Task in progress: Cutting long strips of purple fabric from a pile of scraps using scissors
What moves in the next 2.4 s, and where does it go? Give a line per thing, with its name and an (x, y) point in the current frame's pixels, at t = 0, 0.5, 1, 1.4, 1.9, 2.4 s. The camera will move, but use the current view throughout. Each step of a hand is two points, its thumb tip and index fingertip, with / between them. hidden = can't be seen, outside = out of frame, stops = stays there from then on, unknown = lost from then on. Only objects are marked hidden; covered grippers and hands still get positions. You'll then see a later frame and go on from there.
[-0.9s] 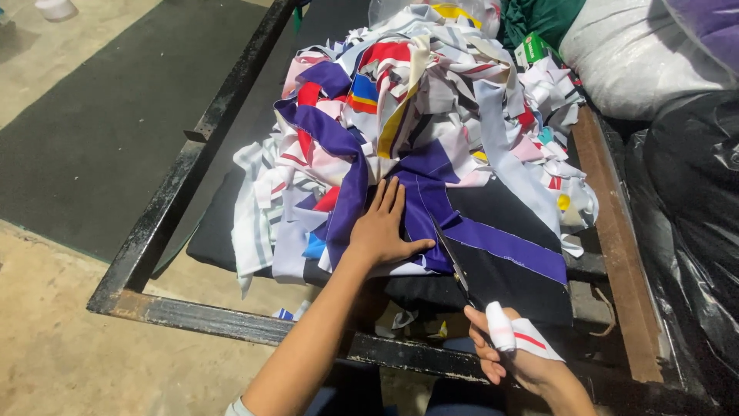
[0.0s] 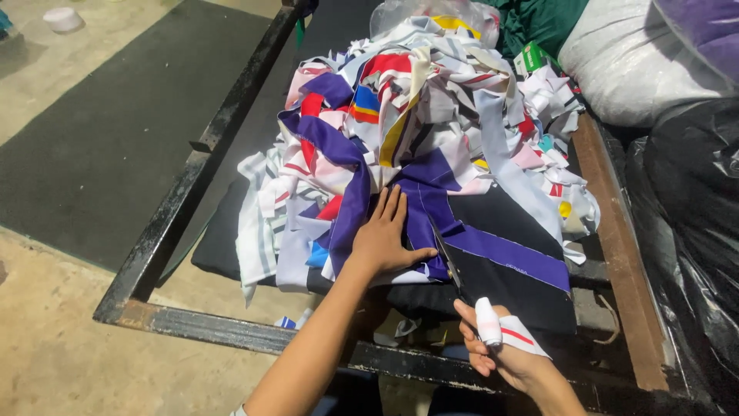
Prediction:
scissors with cloth-wrapped handle: (458, 285) (456, 275) (453, 274) (450, 271) (445, 265) (445, 265)
right hand: (453, 303)/(470, 338) (452, 293)/(465, 328) (444, 291)/(464, 325) (441, 291)/(462, 321) (436, 285)/(460, 313) (436, 280)/(451, 308)

